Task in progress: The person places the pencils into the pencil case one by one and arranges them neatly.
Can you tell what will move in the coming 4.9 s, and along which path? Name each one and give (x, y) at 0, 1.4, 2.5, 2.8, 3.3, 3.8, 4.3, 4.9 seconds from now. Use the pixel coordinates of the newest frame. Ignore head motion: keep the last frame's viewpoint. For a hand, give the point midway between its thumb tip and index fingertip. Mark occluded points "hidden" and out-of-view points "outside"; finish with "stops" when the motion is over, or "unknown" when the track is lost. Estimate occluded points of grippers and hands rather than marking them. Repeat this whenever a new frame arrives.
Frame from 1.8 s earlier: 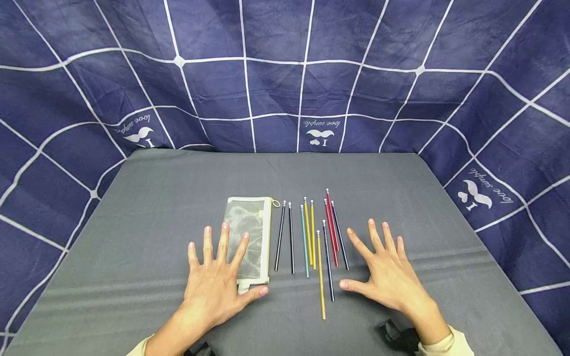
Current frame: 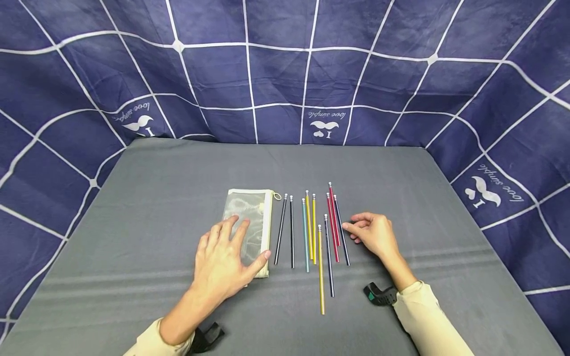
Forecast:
dark blue pencil: (342, 229) (344, 232) (346, 234) (348, 234) (347, 231) (341, 225) (323, 227) (301, 229)
right hand: (346, 225) (342, 234) (345, 237) (346, 237) (347, 234) (342, 229) (323, 232) (299, 232)

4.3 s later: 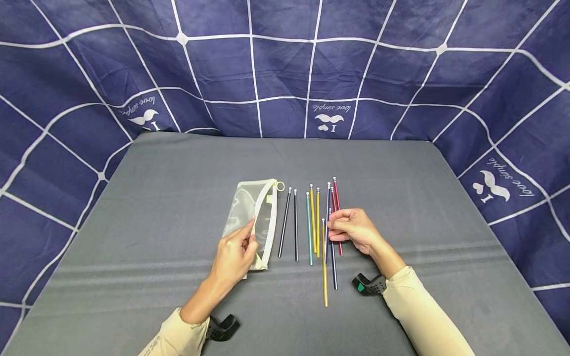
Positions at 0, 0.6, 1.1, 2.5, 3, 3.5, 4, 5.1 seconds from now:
dark blue pencil: (327, 222) (304, 223) (284, 217) hidden hidden hidden hidden hidden
right hand: (327, 226) (303, 226) (280, 220) (275, 223) (285, 221) (311, 208) (329, 203) (338, 209)

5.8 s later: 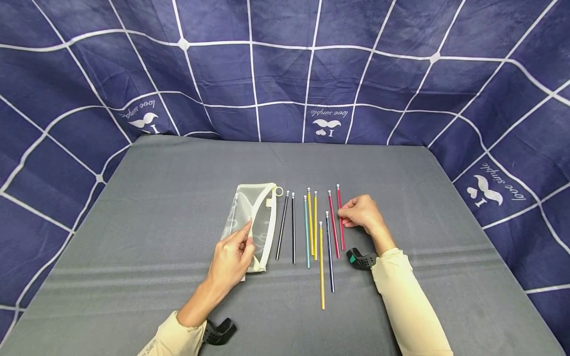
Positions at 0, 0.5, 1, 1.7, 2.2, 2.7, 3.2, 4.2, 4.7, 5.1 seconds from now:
red pencil: (341, 218) (337, 214) (322, 216) (295, 223) (285, 221) (273, 222) (267, 227) (257, 226) stops
right hand: (338, 214) (336, 212) (321, 214) (294, 220) (282, 219) (271, 220) (265, 224) (259, 225) (264, 222) (283, 216)

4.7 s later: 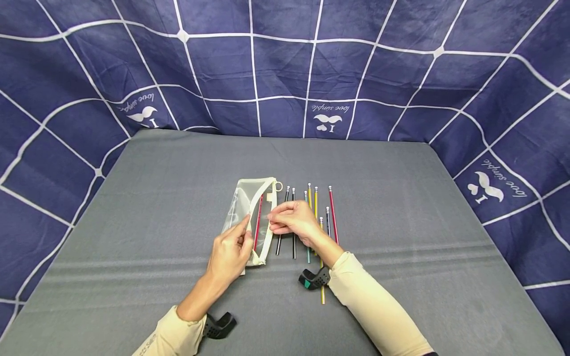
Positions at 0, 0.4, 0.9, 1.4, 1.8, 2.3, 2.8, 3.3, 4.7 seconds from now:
right hand: (265, 218) (283, 212) (304, 210) (318, 209) (330, 206) (331, 213) (331, 215) (333, 217) (337, 212)

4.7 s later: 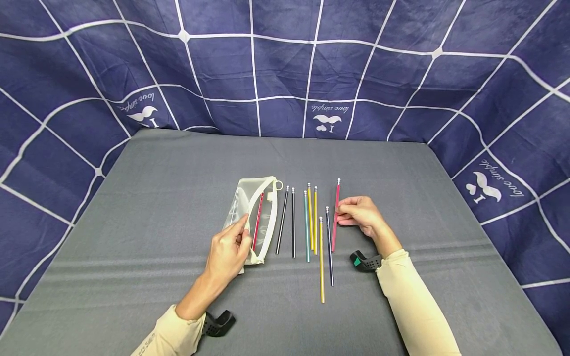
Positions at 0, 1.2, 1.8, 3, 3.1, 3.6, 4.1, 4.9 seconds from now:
red pencil: (336, 215) (311, 212) (295, 207) (262, 216) (262, 216) (235, 210) stops
right hand: (336, 211) (310, 207) (294, 203) (258, 217) (257, 217) (257, 216) (258, 215) (274, 213)

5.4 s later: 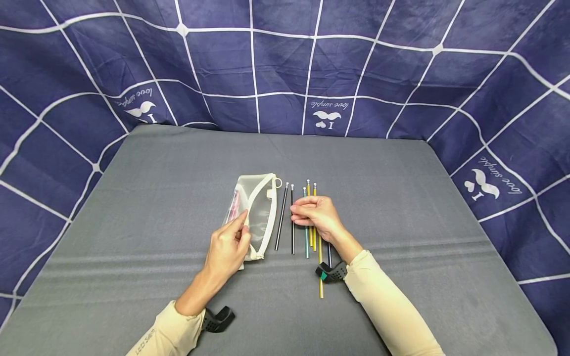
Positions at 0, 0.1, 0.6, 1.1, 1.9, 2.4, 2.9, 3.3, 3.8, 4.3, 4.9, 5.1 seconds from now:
dark blue pencil: (330, 252) (330, 252) (330, 252) (330, 252) (330, 242) (332, 242) (333, 240) (328, 235) (320, 227) (311, 222) (296, 214) (291, 210)
right hand: (289, 209) (292, 209) (307, 207) (322, 210) (325, 227) (327, 228) (328, 226) (325, 221) (319, 213) (312, 208) (299, 202) (296, 199)

